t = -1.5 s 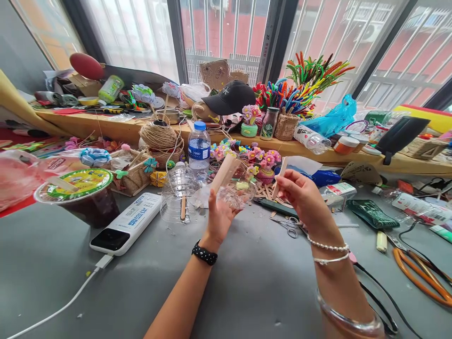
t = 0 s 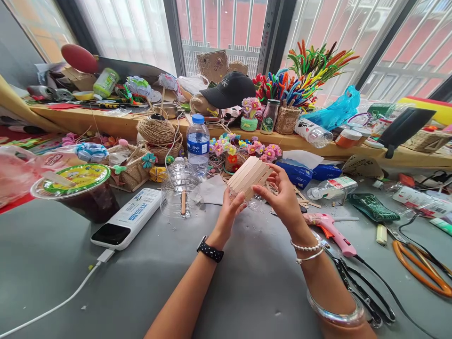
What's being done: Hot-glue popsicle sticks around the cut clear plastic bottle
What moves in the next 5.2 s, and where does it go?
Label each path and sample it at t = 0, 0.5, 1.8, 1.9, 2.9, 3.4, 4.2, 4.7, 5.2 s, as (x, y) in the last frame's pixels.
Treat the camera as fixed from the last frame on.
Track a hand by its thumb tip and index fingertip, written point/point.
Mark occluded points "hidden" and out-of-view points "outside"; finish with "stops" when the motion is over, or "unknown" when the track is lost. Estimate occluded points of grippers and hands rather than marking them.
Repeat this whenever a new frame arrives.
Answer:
left hand: (244, 193)/(236, 180) (248, 197)/(238, 177) (254, 204)/(234, 176) (254, 204)/(233, 176) (249, 198)/(236, 174) stops
right hand: (256, 188)/(265, 165) (258, 189)/(267, 163) (258, 190)/(269, 159) (258, 190)/(269, 160) (254, 192)/(264, 163) (258, 188)/(263, 167) (266, 182)/(262, 192) stops

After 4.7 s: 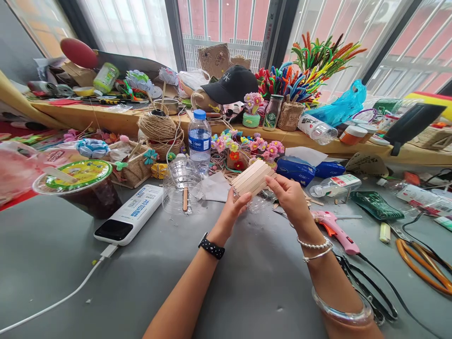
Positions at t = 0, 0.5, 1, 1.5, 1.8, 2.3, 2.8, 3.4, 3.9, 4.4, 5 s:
cut clear plastic bottle with popsicle sticks glued on: (253, 184) (252, 183) (245, 177) (249, 179) (252, 181) (254, 192) (250, 199) stops
wooden popsicle stick: (261, 186) (261, 184) (265, 184) (263, 185) (264, 185) hidden hidden hidden (265, 186) (247, 186) (240, 194)
left hand: (250, 192)/(243, 179) (250, 193)/(241, 179) (253, 197)/(219, 176) (252, 196)/(229, 176) (253, 196)/(236, 176) (237, 188)/(223, 173) (251, 196)/(240, 177) (255, 199)/(247, 179) (256, 202)/(253, 188) (245, 195)/(249, 193) (236, 186)/(236, 193)
right hand: (266, 181)/(266, 191) (267, 180)/(267, 191) (285, 171)/(277, 170) (263, 186)/(264, 187) (265, 185)/(263, 185) (257, 202)/(260, 201) (255, 209)/(256, 211) (258, 205)/(259, 206) (286, 182)/(286, 183) (261, 195)/(261, 192) (252, 214)/(247, 188)

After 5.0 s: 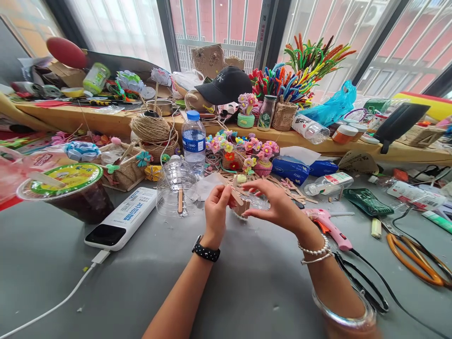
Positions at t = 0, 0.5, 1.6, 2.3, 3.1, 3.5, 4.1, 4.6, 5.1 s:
wooden popsicle stick: (235, 195) (235, 180) (264, 230) (261, 225) (265, 224) (268, 221) stops
pink hot glue gun: (326, 224) (326, 224) (321, 219) (319, 217) (306, 208) (301, 210) (296, 210) stops
left hand: (230, 187)/(231, 194) (230, 187)/(233, 191) (258, 224)/(258, 230) (254, 228)/(260, 220) (257, 227)/(259, 223) (261, 224)/(259, 225) (263, 228)/(255, 225) stops
right hand: (247, 214)/(242, 189) (249, 208)/(256, 179) (323, 210)/(326, 206) (318, 225)/(325, 228) (305, 217)/(313, 221) (300, 221)/(307, 221) (298, 221)/(303, 219) stops

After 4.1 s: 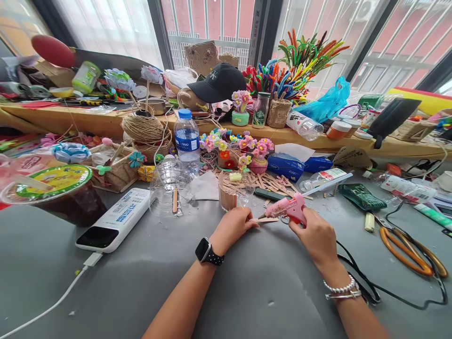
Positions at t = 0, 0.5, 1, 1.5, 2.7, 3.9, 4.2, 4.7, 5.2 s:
right hand: (293, 218)/(297, 215) (294, 217)/(297, 216) (295, 217)/(297, 215) (296, 217)/(298, 213) (297, 216)/(302, 213) (298, 217)/(307, 216) (297, 216)/(306, 210) stops

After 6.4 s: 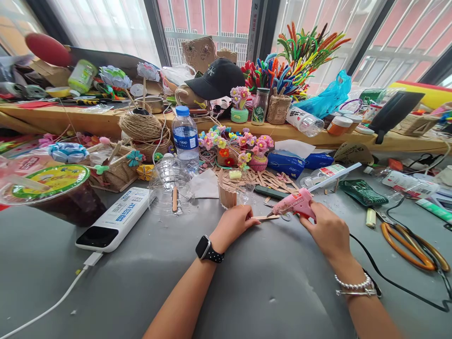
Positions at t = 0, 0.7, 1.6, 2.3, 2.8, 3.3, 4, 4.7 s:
pink hot glue gun: (297, 203) (299, 203) (301, 203) (303, 202) (306, 203) stops
right hand: (303, 212)/(306, 208) (306, 212)/(307, 206) (306, 211)/(310, 208) (310, 212)/(313, 210) (313, 213)/(316, 210) (313, 212)/(315, 211) (314, 212)/(317, 212) (316, 213)/(316, 206)

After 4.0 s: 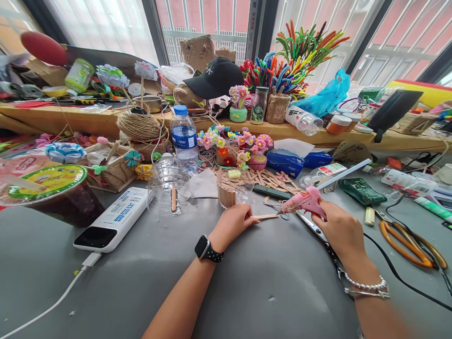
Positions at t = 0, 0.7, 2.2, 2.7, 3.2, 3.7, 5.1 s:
pink hot glue gun: (307, 202) (307, 202) (288, 204) stops
right hand: (313, 210)/(316, 211) (315, 212)/(315, 205) (291, 213)/(295, 211) (292, 213)/(294, 208) (292, 213)/(294, 207) (293, 214)/(294, 208) (296, 212)/(299, 206)

